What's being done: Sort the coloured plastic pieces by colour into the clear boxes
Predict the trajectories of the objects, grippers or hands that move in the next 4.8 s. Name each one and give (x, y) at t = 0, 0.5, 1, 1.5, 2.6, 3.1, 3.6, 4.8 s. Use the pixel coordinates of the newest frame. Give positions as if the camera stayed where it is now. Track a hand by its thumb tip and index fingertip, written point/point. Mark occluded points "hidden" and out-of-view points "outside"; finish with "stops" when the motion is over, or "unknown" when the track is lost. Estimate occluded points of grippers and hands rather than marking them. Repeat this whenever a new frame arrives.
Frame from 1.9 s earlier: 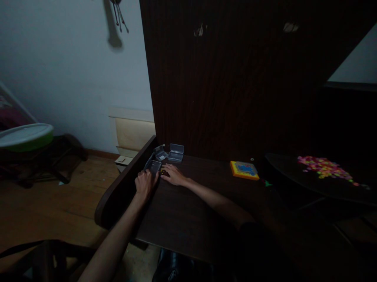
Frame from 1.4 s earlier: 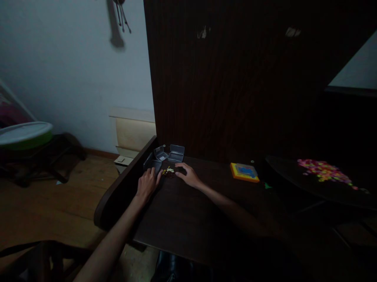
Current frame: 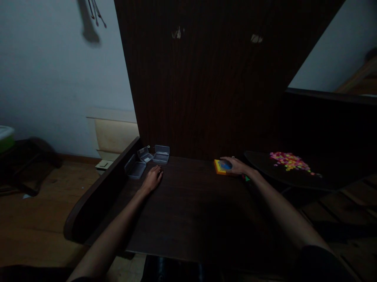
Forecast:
clear hinged plastic box: (225, 164) (195, 180) (179, 190) (178, 188) (146, 165) (154, 166) (159, 168) (179, 161)
left hand: (162, 173)/(164, 172) (166, 178)/(163, 167) (181, 195)/(179, 178) (181, 197)/(178, 177) (147, 176)/(142, 161) (148, 179)/(154, 170) (145, 181)/(155, 175) (176, 175)/(173, 159)
right hand: (227, 171)/(220, 159) (197, 187)/(190, 175) (183, 198)/(175, 186) (185, 192)/(176, 184) (166, 158)/(161, 163) (159, 164)/(158, 165) (159, 166)/(157, 165) (177, 175)/(174, 175)

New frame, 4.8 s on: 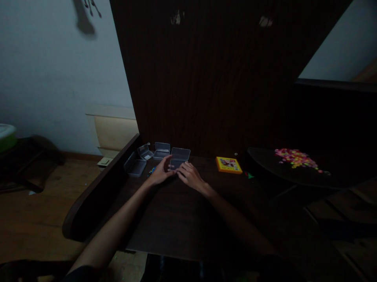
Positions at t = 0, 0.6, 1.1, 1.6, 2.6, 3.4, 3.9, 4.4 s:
yellow hinged plastic case: (229, 165) (229, 165) (229, 165) (226, 164) (210, 176) (199, 177) (192, 176) (152, 159)
pile of small coloured plastic pieces: (153, 171) (160, 172) (160, 171) (159, 172) (156, 173) stops
left hand: (176, 173)/(173, 157) (166, 175)/(163, 166) (163, 173)/(164, 167) (164, 171)/(164, 168) (162, 178)/(153, 162) (187, 184)/(186, 170) (180, 184)/(185, 167) (148, 172)/(141, 155)
right hand: (178, 172)/(175, 173) (176, 163)/(174, 164) (188, 163)/(186, 158) (227, 172)/(225, 159) (211, 181)/(207, 164) (208, 161)/(205, 165) (205, 154)/(198, 160) unknown

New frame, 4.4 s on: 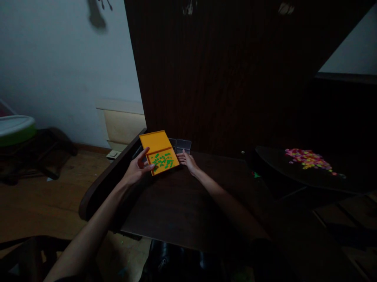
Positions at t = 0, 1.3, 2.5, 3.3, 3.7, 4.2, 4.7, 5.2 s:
yellow hinged plastic case: (160, 152) (160, 148) (162, 147) (205, 168) (205, 165) (203, 163) (203, 158) (202, 153)
left hand: (155, 164)/(148, 148) (149, 167)/(154, 152) (143, 169)/(152, 160) (198, 181)/(197, 162) (195, 173)/(197, 161) (193, 161)/(196, 161) (193, 159)/(195, 158) (166, 172)/(162, 164)

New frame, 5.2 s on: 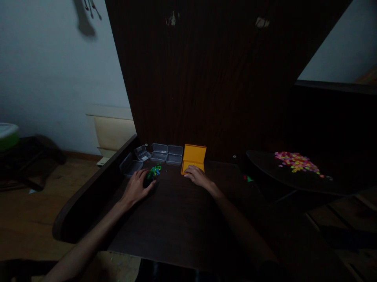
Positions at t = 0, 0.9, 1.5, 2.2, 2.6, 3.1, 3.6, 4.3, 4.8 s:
left hand: (155, 180)/(152, 172) (166, 173)/(164, 164) (147, 190)/(144, 177) (150, 189)/(144, 176) (160, 182)/(148, 167) (165, 176)/(158, 165) (163, 173)/(163, 168) (163, 174)/(160, 166) (165, 176)/(161, 162)
right hand: (184, 175)/(183, 175) (184, 175)/(185, 172) (163, 171)/(161, 169) (156, 162)/(148, 167) (165, 162)/(155, 167) (173, 174)/(164, 178) (191, 195)/(180, 202) (200, 204)/(187, 209) (200, 206)/(190, 211)

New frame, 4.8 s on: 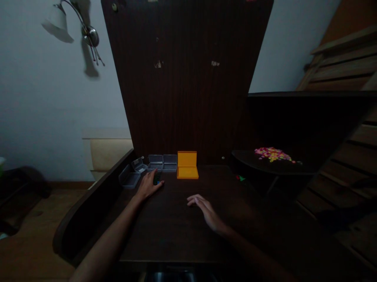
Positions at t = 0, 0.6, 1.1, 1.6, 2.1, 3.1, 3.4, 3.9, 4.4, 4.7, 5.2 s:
left hand: (163, 181)/(158, 170) (183, 202)/(185, 192) (183, 207)/(185, 194) (182, 207)/(184, 195) (182, 205)/(184, 195) (182, 210)/(184, 196) unknown
right hand: (197, 197)/(189, 206) (200, 203)/(197, 195) (200, 206)/(195, 195) (199, 208)/(195, 196) (189, 189)/(188, 178) (199, 212)/(194, 199) stops

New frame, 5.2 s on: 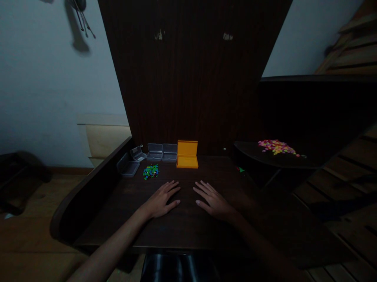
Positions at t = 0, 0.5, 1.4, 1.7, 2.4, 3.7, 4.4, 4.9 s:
left hand: (179, 203)/(181, 189) (179, 203)/(181, 189) (179, 203)/(182, 189) (179, 202)/(182, 189) (179, 203)/(182, 189) (179, 203)/(181, 189) (160, 174)/(157, 165) (163, 170)/(160, 163)

